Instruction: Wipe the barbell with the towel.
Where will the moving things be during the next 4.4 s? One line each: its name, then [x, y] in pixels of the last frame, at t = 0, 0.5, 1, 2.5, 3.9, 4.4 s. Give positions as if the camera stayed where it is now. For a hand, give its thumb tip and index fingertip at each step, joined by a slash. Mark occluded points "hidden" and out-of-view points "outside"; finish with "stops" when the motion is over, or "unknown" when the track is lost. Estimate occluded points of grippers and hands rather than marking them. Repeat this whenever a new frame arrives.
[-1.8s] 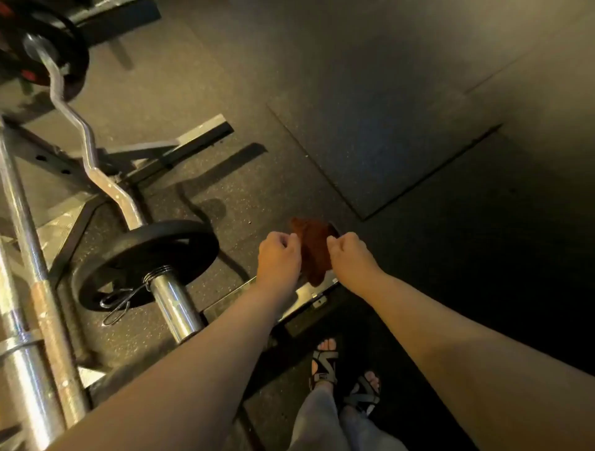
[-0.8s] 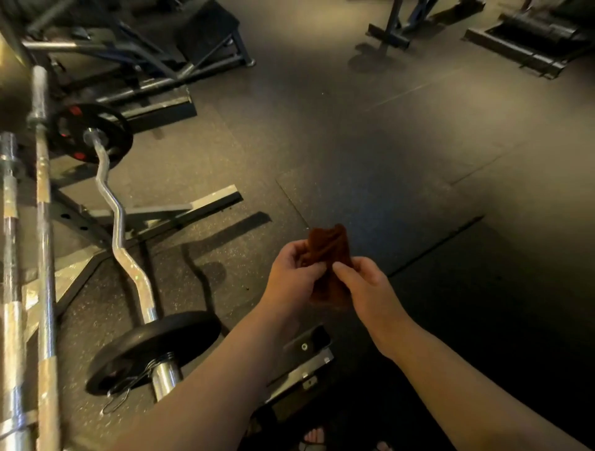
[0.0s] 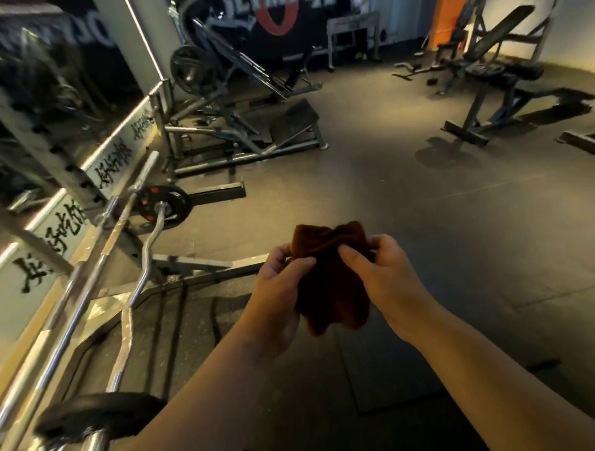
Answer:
small reddish-brown towel: [332, 279] [238, 228] [202, 241] [125, 282] [122, 305] [120, 307]
left hand: [314, 262]/[313, 245] [213, 213]/[229, 214] [184, 234]/[185, 227] [127, 313]/[118, 318] stops
right hand: [345, 251]/[352, 239] [234, 211]/[235, 219] [190, 221]/[191, 217] [122, 281]/[115, 283] [133, 301]/[124, 305] [138, 303]/[123, 305]

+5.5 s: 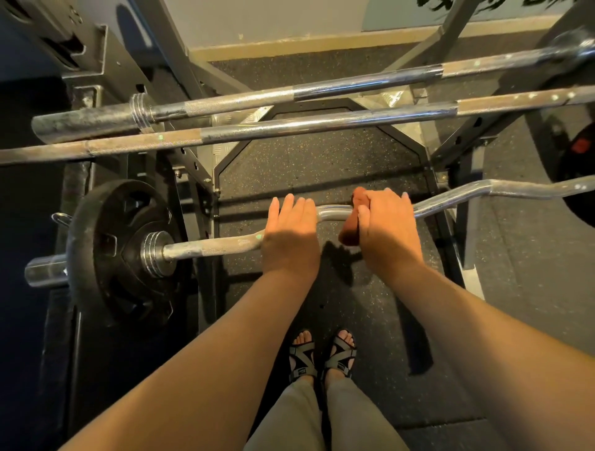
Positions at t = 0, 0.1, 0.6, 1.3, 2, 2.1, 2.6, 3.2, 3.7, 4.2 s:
small reddish-brown towel: [355, 216] [347, 210] [328, 195] [326, 199] [340, 204] [336, 205] [346, 209] [371, 207] [333, 203] [348, 214]
left hand: [303, 221]/[303, 208] [308, 223]/[305, 204] [308, 225]/[306, 198] [309, 221]/[306, 208] [314, 224]/[314, 213] [330, 221]/[327, 204] [315, 226]/[315, 190] [308, 223]/[308, 188] [310, 227]/[306, 192] [319, 223]/[322, 207]
right hand: [357, 209]/[357, 213] [347, 212]/[347, 204] [326, 200]/[330, 204] [330, 214]/[329, 201] [348, 196]/[346, 206] [341, 207]/[338, 203] [351, 214]/[347, 208] [382, 211]/[379, 205] [342, 217]/[334, 205] [352, 211]/[348, 211]

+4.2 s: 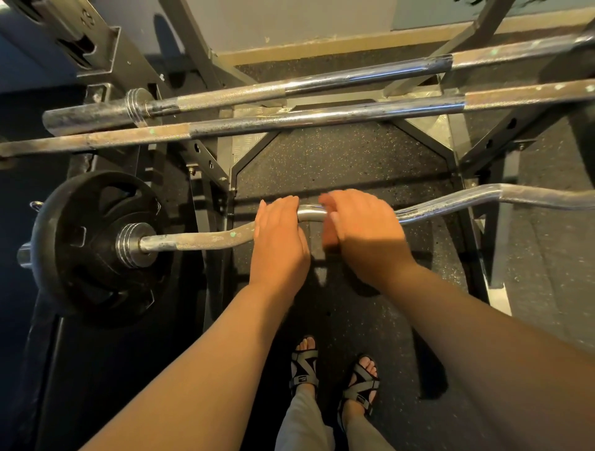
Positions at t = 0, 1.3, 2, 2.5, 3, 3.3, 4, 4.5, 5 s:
small reddish-brown towel: [330, 216] [415, 227] [379, 228] [385, 228] [380, 229] [419, 228] [418, 218] [417, 221] [425, 218]
left hand: [294, 222]/[302, 207] [332, 215]/[329, 202] [333, 212]/[328, 201] [333, 213]/[328, 201] [333, 213]/[328, 197] [335, 214]/[329, 193] [336, 213]/[331, 195] [371, 218]/[367, 208] [372, 219]/[368, 208]
right hand: [334, 213]/[332, 212] [354, 218]/[355, 206] [382, 224]/[379, 213] [388, 221]/[388, 208] [390, 223]/[389, 204] [358, 227]/[360, 205] [427, 215]/[426, 196] [424, 212]/[423, 196] [435, 201]/[428, 194]

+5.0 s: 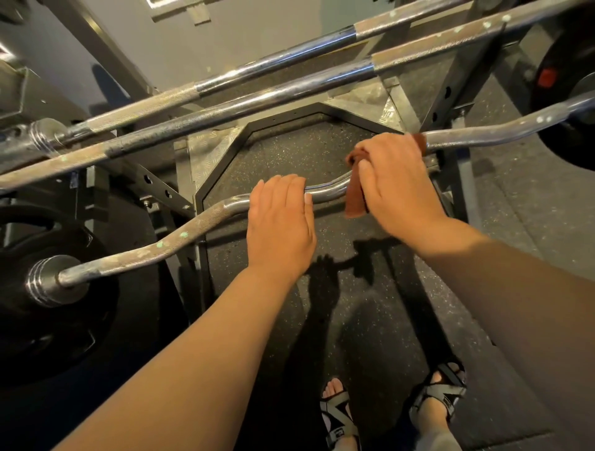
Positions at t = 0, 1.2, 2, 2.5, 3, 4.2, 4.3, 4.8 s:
small reddish-brown towel: [358, 181] [346, 180] [397, 147] [434, 148] [408, 164] [449, 146] [442, 137] [438, 123]
left hand: [303, 194]/[301, 186] [330, 186]/[323, 181] [329, 187]/[322, 176] [330, 187]/[323, 176] [330, 187]/[323, 176] [388, 149]/[377, 166] stops
right hand: [361, 161]/[355, 156] [349, 182]/[342, 168] [366, 176]/[358, 160] [365, 156]/[364, 154] [349, 176]/[346, 169] [461, 125]/[460, 127] [453, 136]/[452, 122] [439, 137]/[437, 124]

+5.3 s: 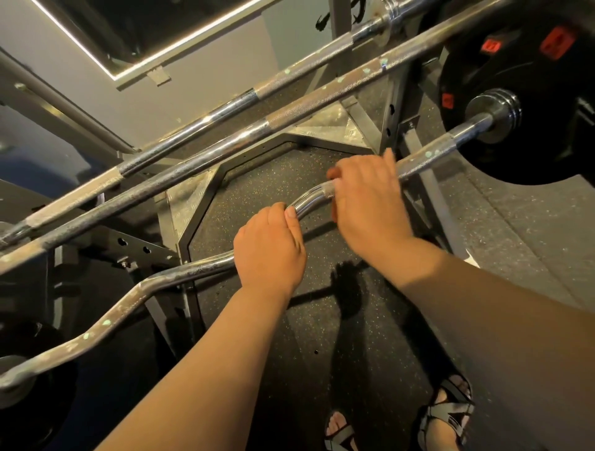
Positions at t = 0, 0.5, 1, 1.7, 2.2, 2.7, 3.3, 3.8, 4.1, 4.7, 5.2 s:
small reddish-brown towel: [337, 175] [396, 181] [396, 181] [401, 175] [404, 171] [415, 168] [429, 142] [432, 132] [394, 165] [408, 155] [386, 158]
left hand: [287, 206]/[289, 218] [289, 205]/[291, 220] [333, 184]/[331, 173] [333, 185]/[326, 178] [335, 182]/[327, 180] [336, 182]/[328, 182] [335, 181]/[329, 184] [335, 180]/[330, 185] [336, 181]/[329, 185] [337, 180]/[330, 185] [305, 188]/[300, 208]
right hand: [339, 182]/[336, 174] [336, 201]/[329, 176] [340, 203]/[338, 169] [401, 177]/[394, 149] [411, 154]/[405, 144] [409, 132]/[417, 143] [442, 130]/[436, 130] [439, 144]/[429, 127] [398, 171]/[387, 157] [419, 153]/[409, 140] [392, 163]/[385, 149]

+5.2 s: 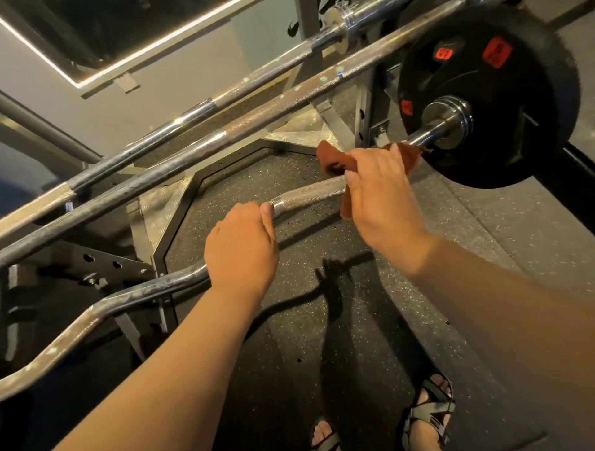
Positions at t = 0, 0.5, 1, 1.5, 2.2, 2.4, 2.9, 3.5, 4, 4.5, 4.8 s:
small reddish-brown towel: [344, 167] [327, 174] [312, 174] [331, 169] [303, 185] [341, 168] [368, 150] [401, 137] [396, 139] [382, 151] [394, 125]
left hand: [264, 200]/[263, 220] [266, 201]/[266, 221] [265, 205]/[267, 209] [264, 205]/[267, 212] [264, 203]/[268, 207] [265, 204]/[269, 211] [298, 187]/[297, 191] stops
right hand: [350, 172]/[344, 158] [331, 181]/[331, 166] [314, 194]/[312, 174] [316, 205]/[311, 172] [315, 213]/[289, 179] [349, 183]/[339, 147] [377, 175]/[370, 134] [409, 170]/[400, 138] [408, 159]/[396, 133] [359, 178]/[335, 160] [413, 144]/[396, 123]

